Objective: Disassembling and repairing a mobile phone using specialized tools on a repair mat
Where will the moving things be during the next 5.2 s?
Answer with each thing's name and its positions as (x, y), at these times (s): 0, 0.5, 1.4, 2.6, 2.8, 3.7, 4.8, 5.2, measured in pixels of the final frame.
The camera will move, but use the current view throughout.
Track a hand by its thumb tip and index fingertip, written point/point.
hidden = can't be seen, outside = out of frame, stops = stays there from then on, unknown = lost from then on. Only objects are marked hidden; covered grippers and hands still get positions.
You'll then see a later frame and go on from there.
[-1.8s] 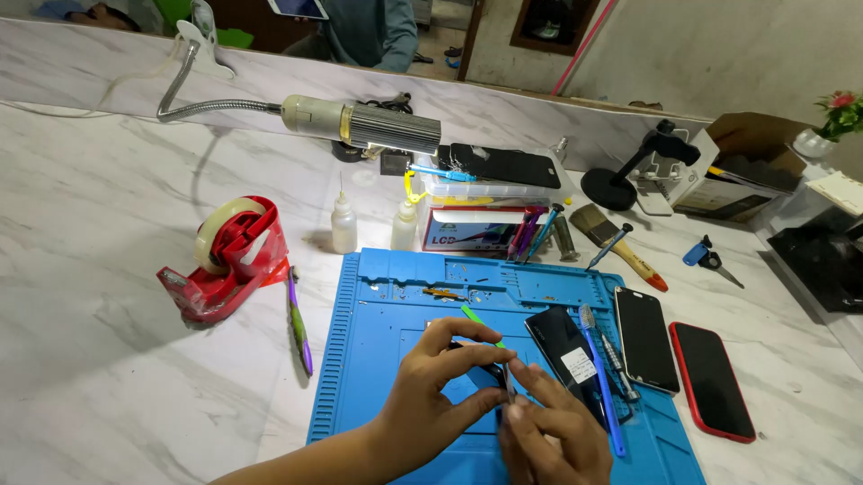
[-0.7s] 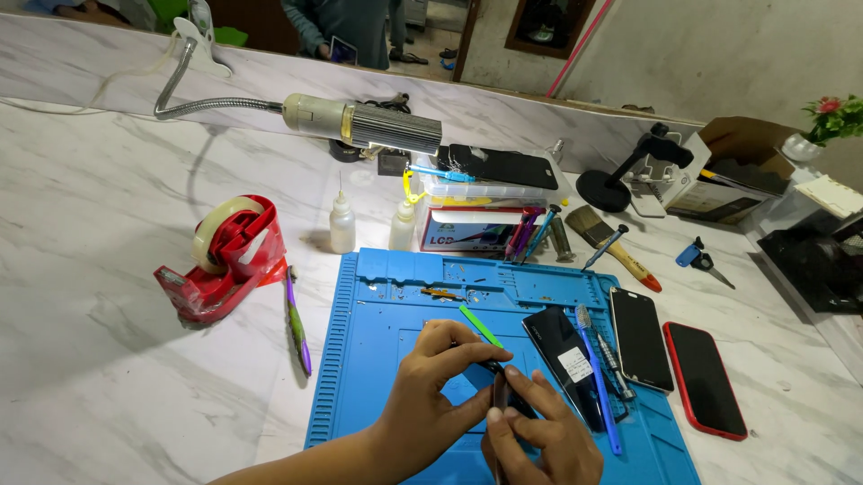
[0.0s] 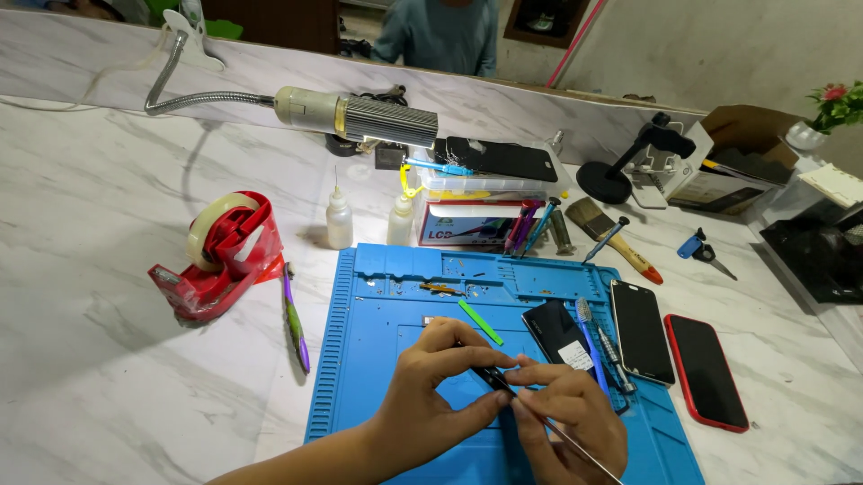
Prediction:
flat metal pry tool with red and white label: (572, 443) (582, 467) (534, 343) (553, 356) stops
small thin dark blade: hidden hidden (531, 393) hidden hidden hidden (547, 380) (524, 401)
left hand: (510, 394)/(512, 363) (495, 370)/(501, 346) (463, 359)/(489, 334) (484, 371)/(498, 333) (490, 380)/(506, 343) (499, 399)/(517, 361) (491, 369)/(504, 348) (496, 371)/(507, 349)
right hand: (517, 401)/(519, 398) (544, 420)/(539, 415) (543, 387)/(547, 353) (494, 424)/(495, 403) (493, 424)/(495, 408) (513, 429)/(496, 423) (554, 396)/(548, 376) (539, 409)/(532, 398)

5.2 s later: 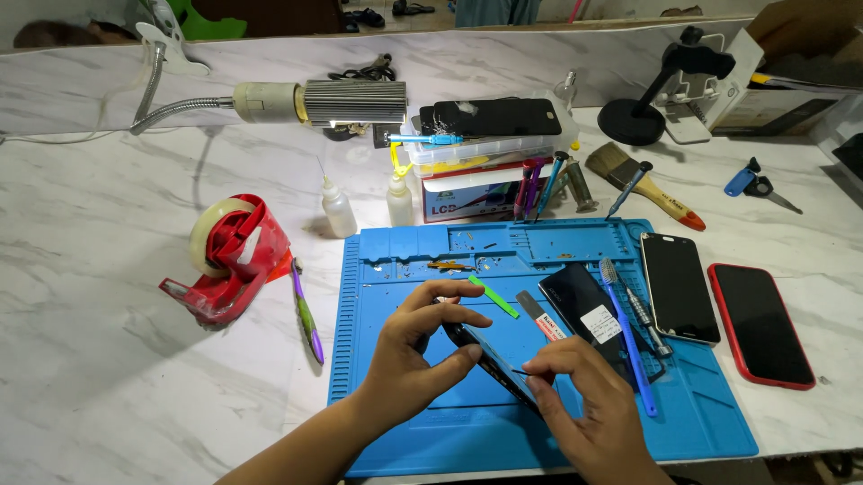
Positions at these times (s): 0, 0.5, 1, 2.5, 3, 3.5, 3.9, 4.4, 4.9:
left hand: (479, 347)/(488, 323) (481, 349)/(487, 329) (484, 355)/(490, 330) (489, 357)/(492, 329) (490, 355)/(494, 326) (489, 352)/(492, 327) (498, 362)/(498, 322) stops
right hand: (534, 379)/(526, 369) (513, 385)/(510, 383) (501, 382)/(501, 378) (501, 376)/(505, 370) (494, 380)/(505, 369) (493, 384)/(497, 368) (500, 386)/(503, 368) (501, 378)/(507, 375) (509, 379)/(516, 376)

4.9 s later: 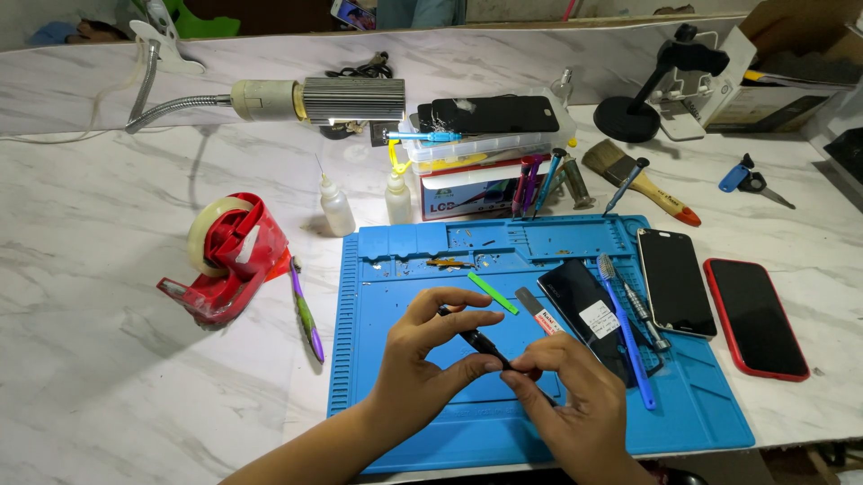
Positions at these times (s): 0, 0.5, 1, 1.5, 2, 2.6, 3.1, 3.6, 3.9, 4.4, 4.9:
black phone without back cover: (500, 360) (501, 360) (502, 359) (501, 360) (502, 362) (502, 363) (501, 368) (498, 367) (493, 362) (492, 417) (483, 430)
left hand: (501, 360)/(499, 316) (502, 360)/(499, 315) (502, 357)/(497, 311) (503, 359)/(498, 313) (505, 363)/(502, 317) (500, 358)/(500, 313) (493, 362)/(502, 330) (488, 353)/(497, 324) (478, 344)/(480, 323) (461, 422)/(464, 408) (441, 462)/(422, 404)
right hand: (509, 373)/(515, 369) (524, 369)/(525, 367) (524, 381)/(523, 370) (517, 376)/(515, 365) (518, 378)/(517, 367) (520, 382)/(518, 371) (514, 385)/(513, 377) (505, 376)/(502, 373) (498, 368)/(499, 364) (504, 442)/(496, 441) (485, 440)/(481, 450)

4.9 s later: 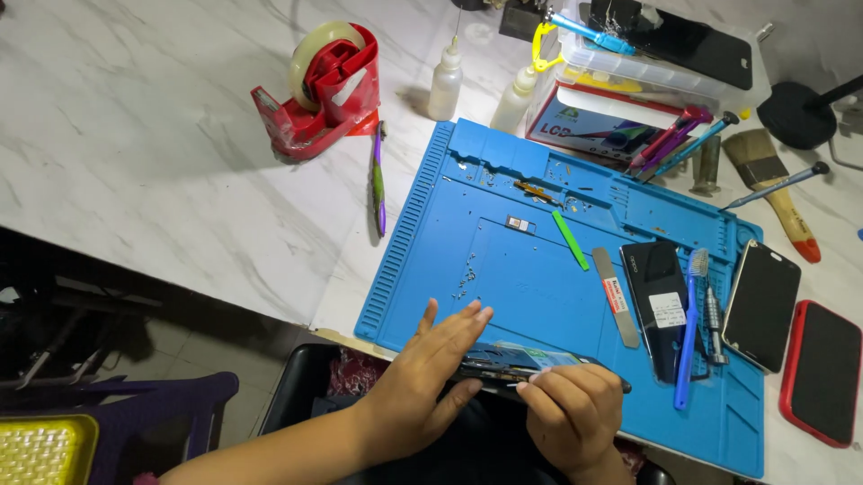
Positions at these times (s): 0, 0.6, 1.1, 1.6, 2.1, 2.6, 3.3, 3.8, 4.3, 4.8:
black phone without back cover: (533, 370) (548, 362) (542, 361) (537, 359) (566, 297) (555, 294) (567, 303) (560, 305) (569, 305) (552, 303)
left hand: (479, 381)/(485, 323) (487, 361)/(498, 353) (488, 360)/(484, 353) (485, 361)/(482, 350) (571, 338)/(503, 231) (579, 332)/(524, 227) (591, 346)/(542, 241) (587, 335)/(530, 233) (591, 340)/(542, 238) (573, 335)/(516, 234)
right hand: (528, 380)/(521, 387) (645, 358)/(649, 354) (625, 361)/(619, 341) (576, 372)/(570, 358) (575, 339)/(594, 320) (580, 367)/(571, 329) (577, 378)/(579, 334) (574, 396)/(570, 353) (580, 397)/(576, 350) (577, 402)/(574, 363)

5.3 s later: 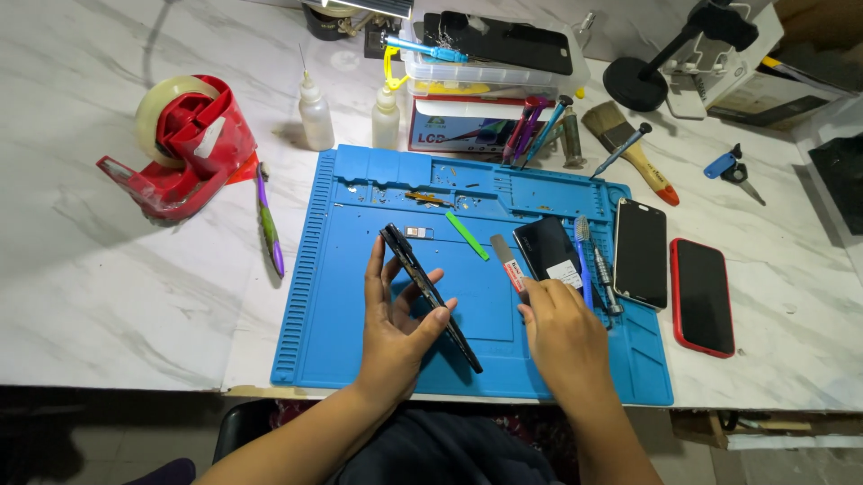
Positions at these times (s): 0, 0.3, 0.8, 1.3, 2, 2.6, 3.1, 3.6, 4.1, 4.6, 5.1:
black phone without back cover: (431, 296) (417, 295) (410, 300) (407, 299) (411, 297) (409, 292) (410, 296) (425, 290) (424, 284) (418, 286) (430, 292)
flat metal pry tool with red and white label: (514, 275) (512, 277) (549, 298) (515, 407) (505, 412) (511, 404) (537, 401) (553, 409) (548, 417) (552, 418) (580, 427)
left hand: (447, 309)/(379, 240) (417, 302)/(378, 247) (419, 311)/(363, 249) (415, 308)/(385, 258) (423, 305)/(367, 253) (430, 304)/(365, 252) (417, 298)/(390, 264) (425, 285)/(402, 251) (437, 284)/(404, 254) (437, 294)/(369, 245) (435, 292)/(417, 259)
right hand: (521, 311)/(525, 278) (516, 304)/(525, 277) (534, 302)/(532, 298) (498, 387)/(512, 371) (483, 382)/(479, 377) (486, 365)/(482, 362) (492, 371)/(494, 370) (504, 369)/(509, 367) (505, 367)/(509, 371) (509, 363)/(513, 375) (533, 377)/(535, 379)

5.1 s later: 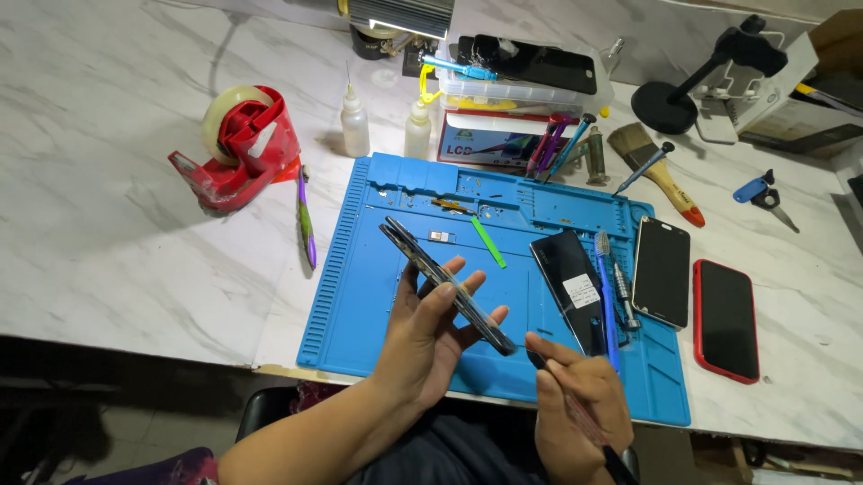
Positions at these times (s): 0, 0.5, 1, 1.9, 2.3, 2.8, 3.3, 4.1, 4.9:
black phone without back cover: (448, 286) (453, 292) (468, 295) (474, 299) (466, 293) (469, 297) (458, 285) stops
flat metal pry tool with red and white label: (583, 418) (583, 422) (589, 418) (588, 417) (559, 414) (559, 422) (589, 402) (536, 404) (573, 390)
left hand: (452, 284)/(438, 256) (452, 284)/(457, 281) (459, 285)/(463, 286) (477, 291)/(463, 273) (475, 291)/(453, 272) (477, 295)/(457, 270) (481, 297)/(415, 243) (484, 301)/(401, 248) (475, 301)/(407, 248)
right hand: (541, 371)/(543, 374) (529, 377)/(537, 373) (529, 367)/(536, 363) (540, 366)/(546, 372) (532, 362)/(533, 369) (533, 370)/(537, 381) (540, 357)/(541, 358) (513, 347)/(517, 350) (518, 347)/(522, 346)

